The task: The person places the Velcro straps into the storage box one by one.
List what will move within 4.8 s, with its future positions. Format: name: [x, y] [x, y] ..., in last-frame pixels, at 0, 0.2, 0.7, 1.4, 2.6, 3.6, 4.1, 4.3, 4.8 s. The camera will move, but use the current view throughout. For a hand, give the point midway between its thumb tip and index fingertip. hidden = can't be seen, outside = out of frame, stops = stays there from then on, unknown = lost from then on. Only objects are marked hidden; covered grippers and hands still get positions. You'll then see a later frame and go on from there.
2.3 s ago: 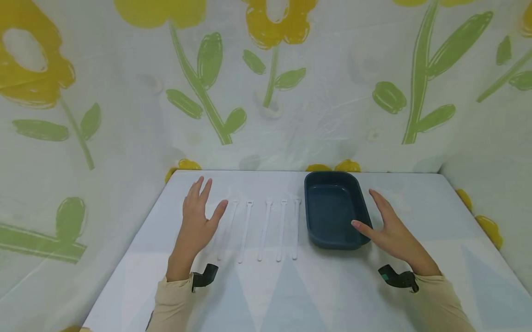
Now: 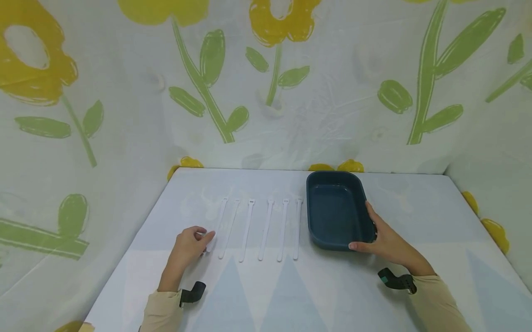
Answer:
white Velcro strap: [218, 225] [218, 225] [218, 224] [218, 225] [217, 225] [215, 223] [216, 221] [217, 220] [225, 214]
left hand: [207, 235] [208, 237] [209, 240] [212, 239] [208, 238] [210, 235] [212, 232] [213, 230] [220, 225]

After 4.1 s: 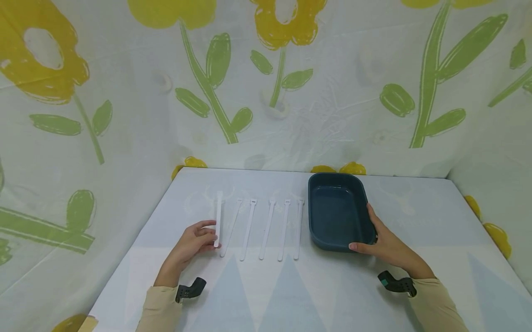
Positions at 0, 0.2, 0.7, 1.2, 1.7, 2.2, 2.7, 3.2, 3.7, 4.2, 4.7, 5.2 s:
white Velcro strap: [219, 219] [219, 218] [227, 213] [239, 207] [246, 202] [255, 199] [265, 195] [279, 192] [291, 189] [307, 190] [320, 193] [329, 196]
left hand: [214, 230] [215, 229] [222, 224] [234, 219] [242, 214] [251, 212] [262, 208] [276, 206] [289, 202] [304, 203] [317, 207] [327, 210]

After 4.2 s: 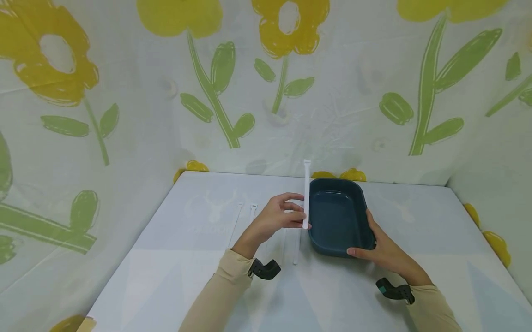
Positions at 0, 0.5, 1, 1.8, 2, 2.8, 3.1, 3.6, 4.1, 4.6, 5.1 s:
white Velcro strap: [307, 195] [320, 197] [329, 202] [343, 206] [344, 208] [349, 215] [350, 217] [352, 221] stops
left hand: [304, 208] [317, 211] [327, 215] [342, 218] [344, 220] [349, 228] [351, 230] [352, 234] stops

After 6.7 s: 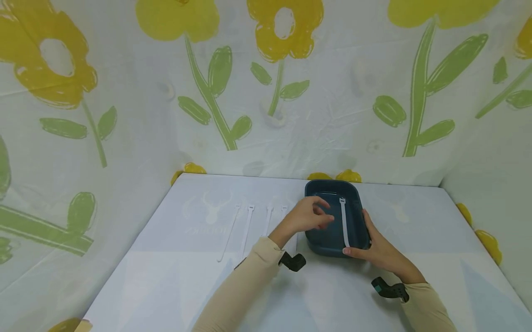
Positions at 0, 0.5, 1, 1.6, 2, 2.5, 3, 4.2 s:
left hand: [331, 215] [290, 200] [255, 193] [232, 196] [224, 198] [214, 203] [215, 215] [221, 235]

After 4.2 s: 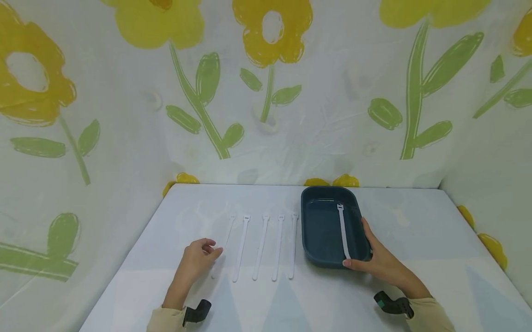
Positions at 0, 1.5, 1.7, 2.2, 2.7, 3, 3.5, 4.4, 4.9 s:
white Velcro strap: [224, 246] [224, 248] [222, 248] [223, 246] [219, 247] [218, 247] [218, 246] [224, 240] [229, 236]
left hand: [215, 250] [217, 261] [215, 260] [210, 258] [210, 258] [211, 257] [212, 256] [220, 249] [226, 246]

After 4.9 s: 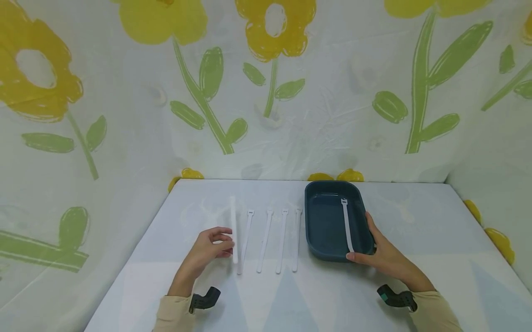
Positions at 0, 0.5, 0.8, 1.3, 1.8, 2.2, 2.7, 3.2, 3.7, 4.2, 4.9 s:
white Velcro strap: [234, 230] [241, 226] [244, 223] [253, 219] [263, 213] [270, 209] [280, 206] [293, 204] [304, 203] [314, 205] [323, 207]
left hand: [231, 239] [238, 235] [241, 232] [250, 228] [260, 223] [269, 220] [280, 216] [292, 214] [303, 213] [313, 216] [322, 217]

